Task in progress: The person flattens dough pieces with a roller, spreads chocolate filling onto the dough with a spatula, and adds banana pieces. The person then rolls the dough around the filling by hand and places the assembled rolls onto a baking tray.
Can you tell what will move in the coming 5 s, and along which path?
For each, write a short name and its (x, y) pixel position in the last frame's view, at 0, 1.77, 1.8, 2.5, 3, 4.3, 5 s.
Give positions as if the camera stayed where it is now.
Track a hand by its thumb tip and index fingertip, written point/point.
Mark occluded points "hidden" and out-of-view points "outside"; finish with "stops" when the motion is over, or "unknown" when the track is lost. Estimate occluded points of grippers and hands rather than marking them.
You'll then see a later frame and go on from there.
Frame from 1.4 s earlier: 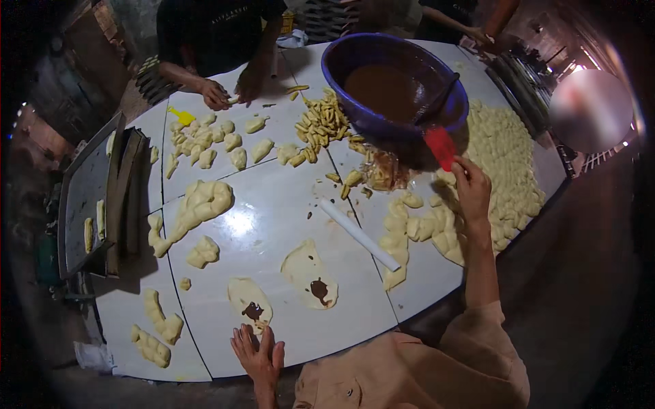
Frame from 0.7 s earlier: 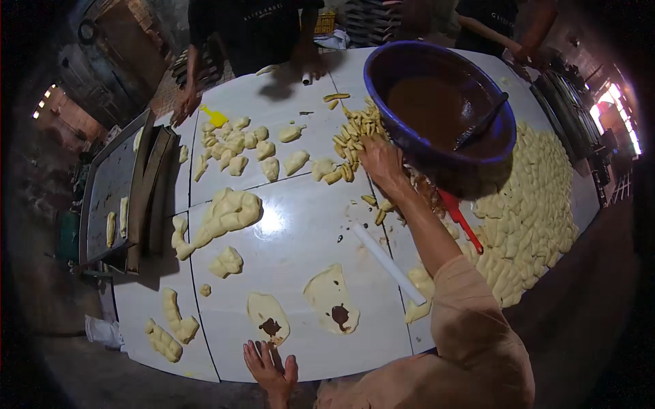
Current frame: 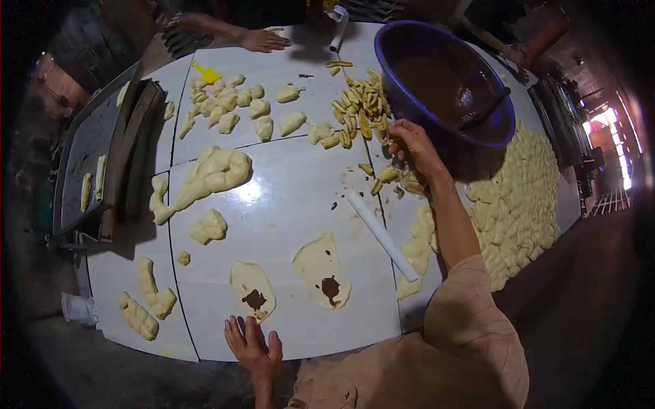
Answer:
wide chocolate-filled dough piece: (322, 271) (322, 271) (322, 271) (321, 268) (321, 267) (323, 258) (316, 251)
banana slice: (390, 141) (330, 287) (331, 287) hidden hidden hidden hidden
left hand: (270, 332)/(248, 315) (326, 307)/(326, 300) (326, 306)/(327, 300) (311, 284)/(308, 277) (317, 282)/(311, 277) (321, 265)/(311, 237) (306, 264)/(304, 252)
right hand: (389, 129)/(386, 131) (347, 289)/(341, 281) (349, 290)/(343, 282) (348, 270)/(343, 265) (341, 273)/(345, 268) (331, 267)/(326, 233) (337, 255)/(330, 244)

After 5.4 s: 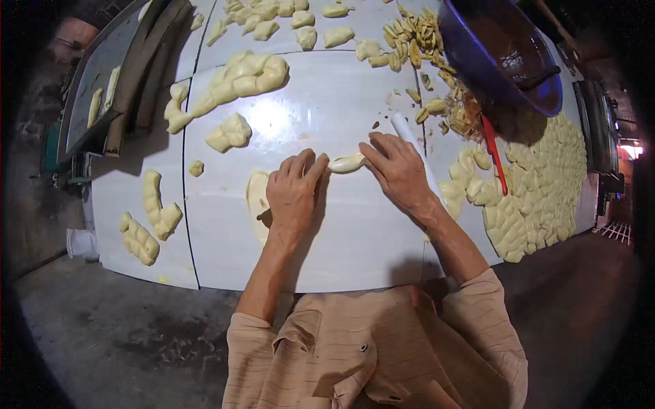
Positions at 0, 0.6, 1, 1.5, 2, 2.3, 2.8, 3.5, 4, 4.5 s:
wide chocolate-filled dough piece: (346, 164) (341, 157) (366, 204) stops
banana slice: hidden hidden hidden hidden hidden (414, 43) (293, 206) (277, 219) (278, 213) hidden
left hand: (325, 173)/(327, 157) (327, 166)/(326, 151) (340, 213)/(346, 194) (282, 241)/(275, 227) (261, 255)/(256, 246) (263, 256)/(258, 247) (270, 247)/(265, 237) (268, 231)/(264, 224) (257, 212)/(256, 207) (267, 220)/(266, 203)
right hand: (374, 165)/(362, 148) (355, 167)/(347, 149) (375, 209)/(369, 193) (406, 56)/(410, 53) (406, 44)/(411, 44) (410, 46)/(419, 43) (301, 209)/(303, 192) (297, 229)/(294, 221) (293, 223)/(292, 211) (292, 218)/(287, 204)

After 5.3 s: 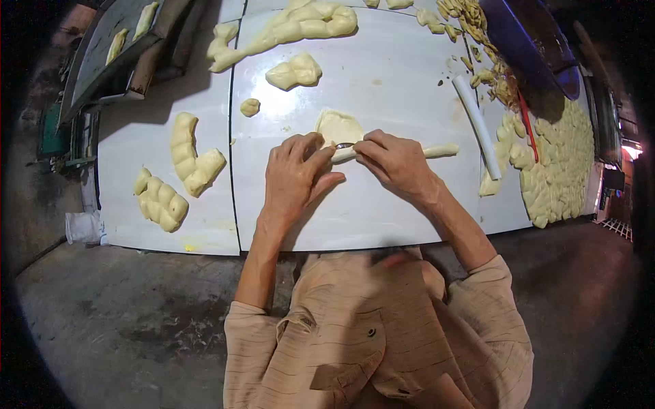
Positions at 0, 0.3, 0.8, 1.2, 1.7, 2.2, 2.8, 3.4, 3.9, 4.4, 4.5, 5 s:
wide chocolate-filled dough piece: (438, 151) (438, 151) (438, 151) (438, 151) (438, 151) (438, 151) (438, 151) (438, 151) (438, 152) (438, 154) (441, 154) (326, 78)
oval chocolate-filled dough piece: (340, 139) (338, 136) (343, 131) (341, 131) (346, 127) (340, 121) (338, 115) (348, 110) (434, 142) (435, 146) (439, 147) (321, 71)
left hand: (335, 169)/(330, 148) (327, 156)/(323, 140) (321, 148)/(321, 135) (340, 152)/(332, 114) (328, 150)/(326, 116) (324, 136)/(322, 118) (327, 128)/(324, 108) (333, 118)/(329, 108) (421, 154)/(419, 135) (413, 156)/(415, 148) (415, 155)/(415, 152) (300, 99)/(292, 79)
right hand: (361, 158)/(360, 147) (359, 136)/(366, 131) (361, 133)/(364, 128) (355, 142)/(351, 115) (365, 134)/(360, 111) (363, 130)/(360, 115) (355, 123)/(349, 104) (371, 108)/(366, 100) (451, 146)/(445, 133) (449, 156)/(447, 141) (453, 157)/(450, 144) (366, 72)/(351, 48)

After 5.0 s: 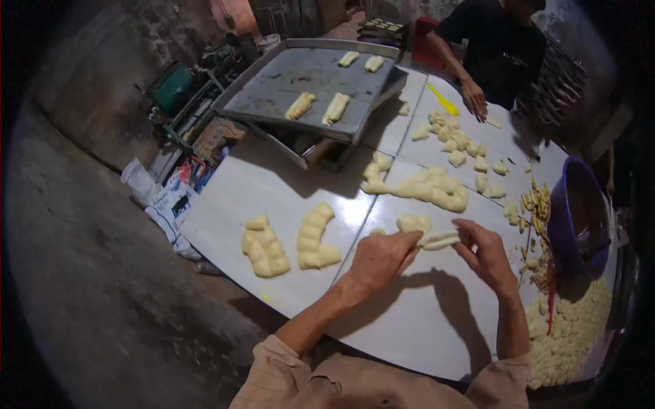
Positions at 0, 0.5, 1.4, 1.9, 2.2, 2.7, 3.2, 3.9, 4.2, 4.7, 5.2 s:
wide chocolate-filled dough piece: (440, 244) (267, 93) hidden hidden (265, 100) stops
oval chocolate-filled dough piece: (438, 237) (271, 95) hidden hidden (264, 98) stops
plain pale dough piece: (320, 215) (320, 215) (320, 215) (320, 215) (320, 215) (320, 215) (320, 215) (328, 210) (394, 220) (400, 305) (407, 309)
left hand: (415, 247)/(417, 232) (266, 106)/(260, 101) (231, 126)/(220, 109) (236, 249)/(229, 234) (228, 270)/(221, 255) (264, 266)/(259, 247) (300, 247)/(295, 229) (323, 226)/(321, 208) (322, 222)/(321, 203) (363, 280)/(368, 248) (388, 336)/(404, 301)
right hand: (458, 245)/(457, 225) (290, 83)/(276, 75) (283, 199)/(273, 185) (269, 327)/(270, 296) (394, 331)/(410, 313) (395, 339)/(424, 316) (386, 307)/(392, 297) (334, 199)/(343, 197) (405, 207)/(413, 200) (405, 303)/(413, 297) (389, 336)/(413, 308)

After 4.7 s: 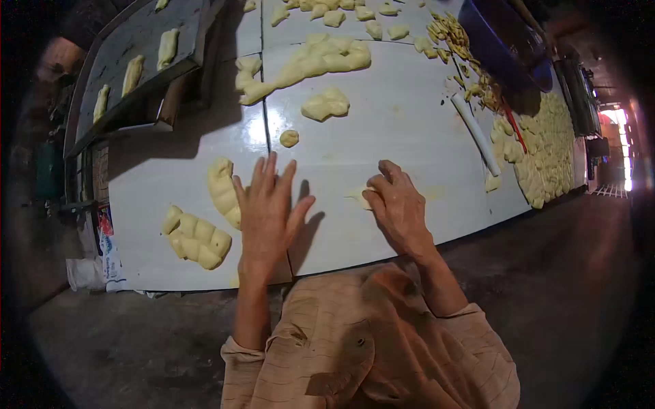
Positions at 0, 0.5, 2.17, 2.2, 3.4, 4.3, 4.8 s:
white pipe roller: (477, 134) (477, 134) (373, 168) (374, 170) (367, 166) (409, 115) (422, 116)
plain pale dough piece: (364, 197) (374, 196) (375, 184) stops
left hand: (308, 198)/(289, 163) (373, 233)/(364, 190) (352, 155)/(337, 117) (354, 157)/(340, 119) (331, 139)/(306, 115) (346, 194)/(328, 161) (442, 181)/(450, 158)
right hand: (367, 192)/(371, 180) (374, 232)/(378, 190) (388, 180)/(384, 160) (389, 182)/(384, 161) (374, 138)/(373, 110) (390, 151)/(399, 127) (472, 178)/(488, 177)

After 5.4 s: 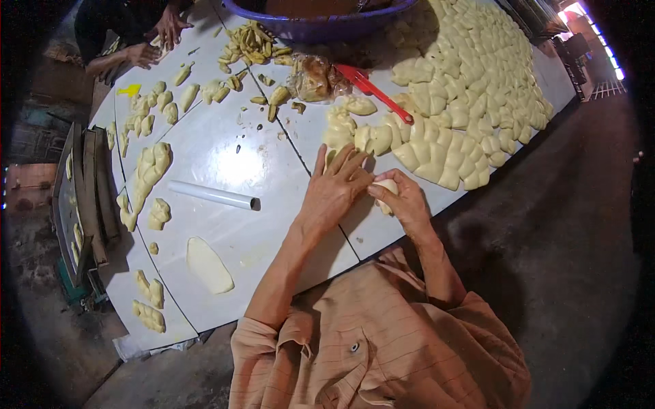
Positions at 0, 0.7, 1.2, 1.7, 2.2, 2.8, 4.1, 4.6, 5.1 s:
white pipe roller: (214, 194) (214, 194) (214, 194) (214, 194) (197, 158) (244, 197) (251, 219) (290, 249) (252, 205)
plain pale dough piece: (386, 194) (273, 237) (250, 233) stops
left hand: (355, 189)/(367, 170) (253, 242)/(239, 222) (288, 252)/(261, 225) (228, 271)/(196, 258) (242, 261)/(212, 243) (226, 218)/(210, 196) (240, 203)/(215, 179) (281, 264)/(257, 243) (222, 193)/(202, 179)
right hand: (369, 190)/(373, 184) (281, 238)/(278, 214) (274, 260)/(259, 226) (279, 291)/(257, 257) (230, 180)/(220, 159) (251, 198)/(248, 186) (270, 221)/(260, 198) (311, 244)/(291, 230) (247, 177)/(236, 152)

